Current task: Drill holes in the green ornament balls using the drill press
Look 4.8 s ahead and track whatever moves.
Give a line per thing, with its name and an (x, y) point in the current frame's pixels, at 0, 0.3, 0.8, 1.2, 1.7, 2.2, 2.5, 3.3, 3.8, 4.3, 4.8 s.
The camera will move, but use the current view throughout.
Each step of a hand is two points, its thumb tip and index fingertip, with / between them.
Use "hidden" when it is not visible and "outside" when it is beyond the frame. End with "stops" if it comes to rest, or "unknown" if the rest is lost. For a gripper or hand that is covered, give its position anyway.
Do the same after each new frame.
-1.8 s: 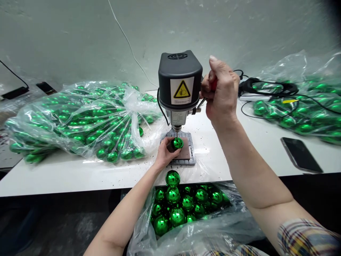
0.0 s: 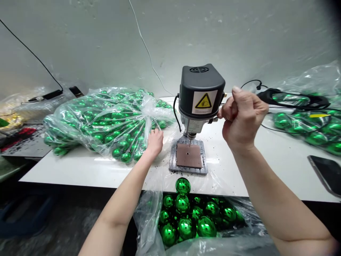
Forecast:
drill press feed lever with red grip: (231, 110) (232, 109) (234, 109) (235, 109) (234, 108) (235, 107) (234, 99) (233, 96) (234, 106) (231, 129) (228, 136)
shiny green ornament ball: hidden hidden (176, 140) (180, 144) (178, 146) (184, 147) (182, 144) (190, 149) stops
left hand: (166, 138)/(166, 138) (160, 137)/(160, 136) (173, 140)/(173, 133) (180, 142)/(176, 139) (180, 150)/(176, 139) (186, 151)/(180, 144) (182, 145)/(179, 138) (196, 154)/(189, 144) stops
right hand: (234, 88)/(235, 116) (237, 87)/(236, 116) (242, 84)/(236, 116) (242, 84)/(236, 115) (240, 85)/(236, 115) (237, 85)/(236, 114) (236, 69)/(237, 101) (249, 64)/(235, 98) (239, 78)/(236, 109) (230, 119)/(233, 140) (221, 134)/(231, 147)

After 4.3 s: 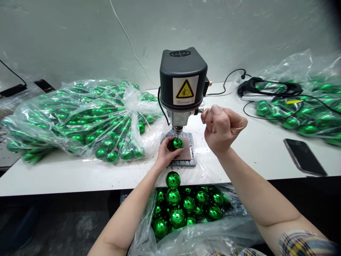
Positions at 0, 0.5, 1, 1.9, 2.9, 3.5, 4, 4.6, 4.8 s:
drill press feed lever with red grip: (214, 121) (212, 128) (217, 102) (215, 102) (218, 104) (217, 103) (217, 102) (215, 113) (213, 123)
shiny green ornament ball: hidden hidden hidden (144, 124) (166, 140) (166, 142) (175, 144) stops
left hand: (183, 149)/(176, 138) (183, 148)/(176, 139) (181, 148)/(173, 139) (148, 129)/(148, 123) (162, 136)/(166, 137) (169, 143)/(165, 139) (180, 146)/(174, 137) stops
right hand: (212, 109)/(217, 132) (205, 127)/(216, 139) (214, 86)/(216, 114) (217, 81)/(217, 110) (224, 76)/(218, 110) (230, 72)/(219, 109) (232, 71)/(219, 109) (215, 97)/(218, 124) (210, 118)/(217, 135)

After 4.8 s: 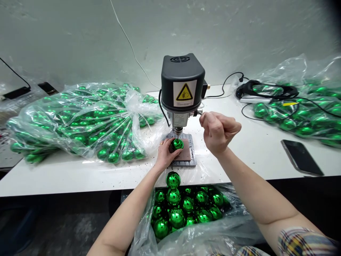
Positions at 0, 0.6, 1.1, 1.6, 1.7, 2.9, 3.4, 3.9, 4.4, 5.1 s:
drill press feed lever with red grip: (212, 124) (215, 102) (212, 98) (214, 97) (214, 97) (215, 92) (215, 91) (215, 110) (211, 128) (217, 99)
shiny green ornament ball: hidden hidden hidden (150, 124) (153, 129) (168, 141) (178, 144) (178, 145) (178, 145) (181, 170)
left hand: (182, 149)/(177, 138) (180, 150)/(175, 140) (149, 131)/(150, 130) (153, 125)/(150, 121) (153, 125)/(153, 124) (168, 141)/(164, 135) (181, 148)/(175, 138) (182, 149)/(176, 140) (182, 150)/(175, 140) (179, 162)/(174, 153)
right hand: (208, 119)/(216, 136) (213, 84)/(214, 113) (213, 74)/(215, 103) (214, 73)/(216, 101) (214, 73)/(216, 102) (215, 64)/(217, 90) (217, 63)/(217, 91) (216, 86)/(215, 117) (205, 123)/(213, 139) (216, 71)/(217, 103)

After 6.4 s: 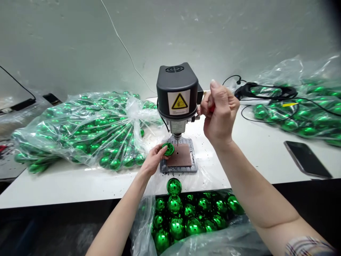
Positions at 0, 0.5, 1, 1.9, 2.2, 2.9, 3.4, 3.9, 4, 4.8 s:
drill press feed lever with red grip: (210, 106) (211, 106) (211, 105) (209, 129) (208, 133) (212, 108) (209, 108) (212, 108) stops
shiny green ornament ball: (168, 149) (171, 146) (177, 148) (178, 150) (178, 150) (175, 161) hidden hidden hidden hidden
shiny green ornament ball: hidden hidden hidden hidden hidden hidden hidden (163, 142) (166, 144) (178, 150)
left hand: (168, 146)/(168, 145) (173, 144)/(169, 140) (181, 151)/(175, 143) (182, 156)/(176, 147) (182, 155)/(175, 147) (182, 168)/(174, 158) (149, 133)/(149, 130) (165, 144)/(164, 136) (168, 144)/(166, 139) (183, 154)/(177, 144)
right hand: (214, 80)/(213, 109) (214, 78)/(213, 109) (214, 80)/(213, 110) (207, 120)/(211, 141) (202, 130)/(211, 144) (213, 80)/(214, 113) (212, 85)/(212, 115) (214, 85)/(212, 114) stops

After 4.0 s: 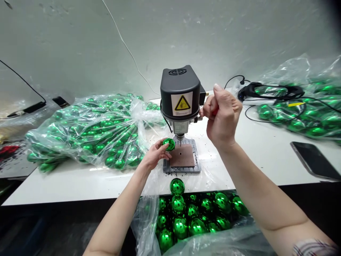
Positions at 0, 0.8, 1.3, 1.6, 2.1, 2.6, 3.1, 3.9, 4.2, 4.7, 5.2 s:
drill press feed lever with red grip: (214, 109) (215, 109) (212, 122) (210, 135) (213, 117) (212, 106) stops
shiny green ornament ball: (169, 144) (181, 150) (181, 150) (181, 150) (181, 150) hidden hidden hidden hidden hidden hidden
shiny green ornament ball: hidden hidden hidden hidden hidden hidden hidden (162, 141) (167, 147) (178, 147) (182, 151)
left hand: (171, 145)/(169, 140) (186, 154)/(180, 144) (186, 154)/(181, 144) (186, 154)/(181, 144) (186, 153)/(180, 144) (164, 149)/(166, 147) (153, 149)/(152, 145) (163, 143)/(159, 135) (165, 146)/(165, 144) (180, 152)/(176, 141) (185, 157)/(181, 145)
right hand: (216, 86)/(216, 115) (216, 84)/(216, 114) (213, 104)/(215, 130) (207, 129)/(215, 144) (210, 101)/(214, 126) (211, 84)/(216, 111) (212, 82)/(215, 108) (215, 79)/(215, 109) (217, 78)/(215, 109) (221, 73)/(215, 109) (215, 77)/(216, 109)

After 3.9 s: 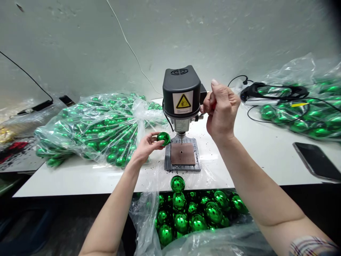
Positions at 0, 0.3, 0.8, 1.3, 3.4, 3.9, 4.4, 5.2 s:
drill press feed lever with red grip: (212, 103) (212, 104) (212, 104) (212, 105) hidden hidden hidden (196, 95)
shiny green ornament ball: (164, 139) (168, 144) (179, 145) (182, 149) hidden hidden hidden hidden
left hand: (164, 140)/(161, 133) (167, 144)/(166, 142) (181, 150)/(178, 140) (185, 155)/(182, 143) unknown
right hand: (214, 78)/(214, 107) (216, 78)/(214, 107) (219, 73)/(214, 107) (214, 76)/(216, 107) unknown

